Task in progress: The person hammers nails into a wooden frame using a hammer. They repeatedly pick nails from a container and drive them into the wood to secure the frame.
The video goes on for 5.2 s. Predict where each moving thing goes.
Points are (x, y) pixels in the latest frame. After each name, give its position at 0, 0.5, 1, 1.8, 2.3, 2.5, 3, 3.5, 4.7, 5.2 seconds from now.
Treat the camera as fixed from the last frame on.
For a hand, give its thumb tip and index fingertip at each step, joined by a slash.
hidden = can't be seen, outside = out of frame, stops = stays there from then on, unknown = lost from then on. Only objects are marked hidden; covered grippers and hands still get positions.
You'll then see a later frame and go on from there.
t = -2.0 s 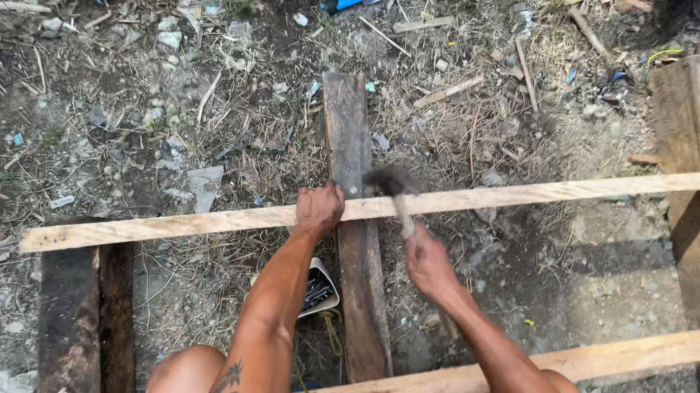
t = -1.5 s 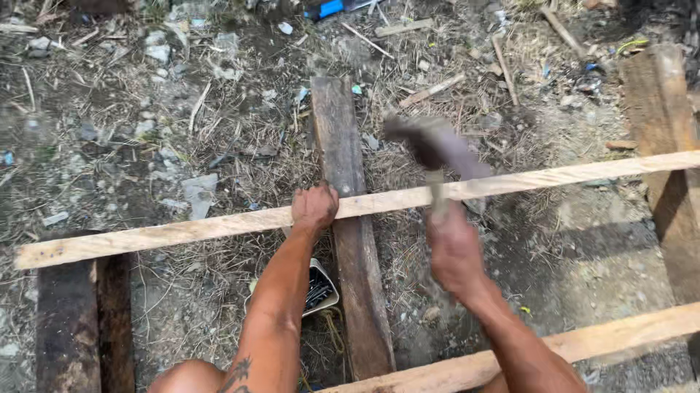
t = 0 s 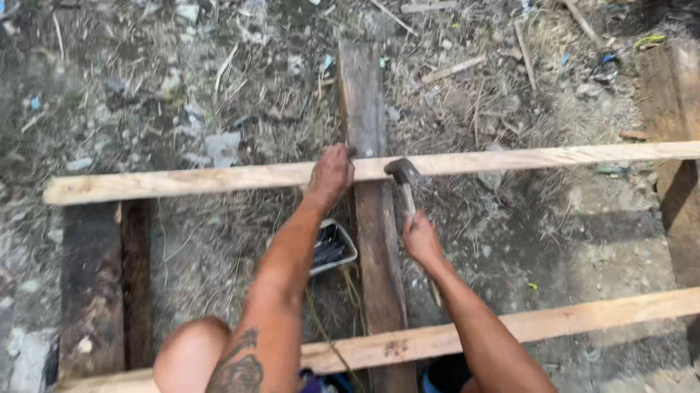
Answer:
claw hammer with wooden handle: (409, 202) (413, 192) (413, 190) (420, 192) (438, 182) (454, 158) (435, 142) (478, 115) (627, 129) (629, 123)
metal nail: hidden hidden hidden (349, 199) (372, 131) (377, 127) (380, 134) (383, 144) (383, 144) hidden
left hand: (351, 161)/(351, 153) (329, 231)/(327, 233) (321, 237)/(320, 238) (350, 221)/(348, 218) (375, 133)/(374, 126) (378, 135)/(377, 129) (382, 141)/(384, 130) (369, 163)/(367, 131) (356, 151)/(359, 139) (354, 153)/(355, 139)
right hand: (408, 207)/(414, 214) (411, 205)/(414, 213) (413, 207)/(418, 214) (420, 208)/(420, 215) (437, 201)/(430, 211) (455, 187)/(448, 195) (440, 164)/(438, 170) (476, 160)/(470, 163) (489, 144)/(477, 141) (535, 131)/(525, 125)

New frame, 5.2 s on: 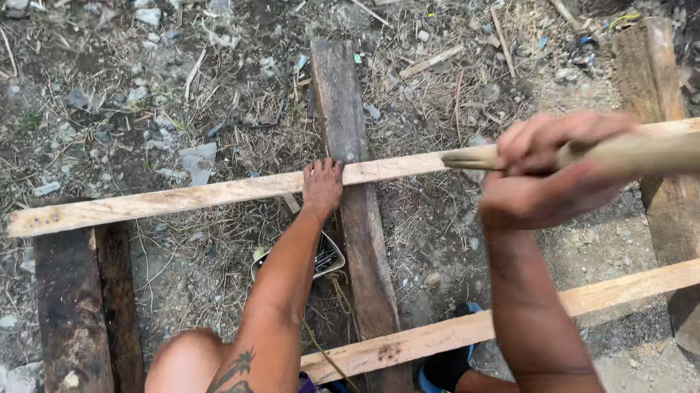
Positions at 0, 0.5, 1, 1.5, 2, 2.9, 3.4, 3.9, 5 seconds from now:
claw hammer with wooden handle: (612, 155) (387, 233) (389, 233) (404, 219) (430, 177) (501, 103) (479, 111) (444, 146) (396, 220)
metal nail: hidden hidden hidden (350, 160) (357, 160) (356, 176) (356, 176) hidden hidden
left hand: (335, 180)/(336, 165) (331, 223)/(327, 215) (328, 245)/(328, 240) (344, 164)/(343, 152) (355, 166)/(359, 161) (327, 182)/(330, 169) (331, 182)/(334, 166) (329, 186)/(331, 173) (325, 253)/(324, 254)
right hand: (518, 164)/(507, 156) (393, 247)/(400, 250) (390, 250)/(395, 255) (405, 239)/(410, 247) (418, 211)/(413, 204) (487, 180)/(473, 182) (476, 177)/(465, 184) (454, 199)/(444, 208) (395, 236)/(400, 240)

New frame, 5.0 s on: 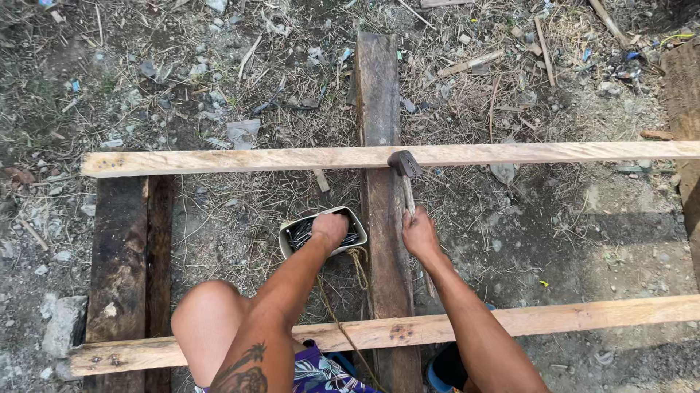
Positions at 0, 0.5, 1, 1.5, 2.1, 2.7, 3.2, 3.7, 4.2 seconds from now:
claw hammer with wooden handle: (409, 196) (411, 193) (426, 180) (436, 139) (416, 164) (421, 166) (417, 176) (411, 185) (409, 219)
metal nail: hidden hidden (384, 131) (381, 134) (383, 156) (383, 156) hidden hidden hidden
left hand: (340, 227)/(339, 229) (340, 229)/(337, 229) (383, 135)/(386, 129) (380, 136)/(380, 131) (361, 160)/(363, 146) (354, 159)/(361, 147) (354, 163)/(358, 152) (350, 158)/(357, 140) (333, 256)/(320, 243)
right hand: (407, 211)/(411, 217) (409, 210)/(411, 218) (422, 195)/(426, 207) (423, 157)/(423, 163) (425, 169)/(428, 172) (422, 166)/(423, 174) (420, 184)/(418, 195) (414, 196)/(417, 201) (405, 238)/(411, 241)

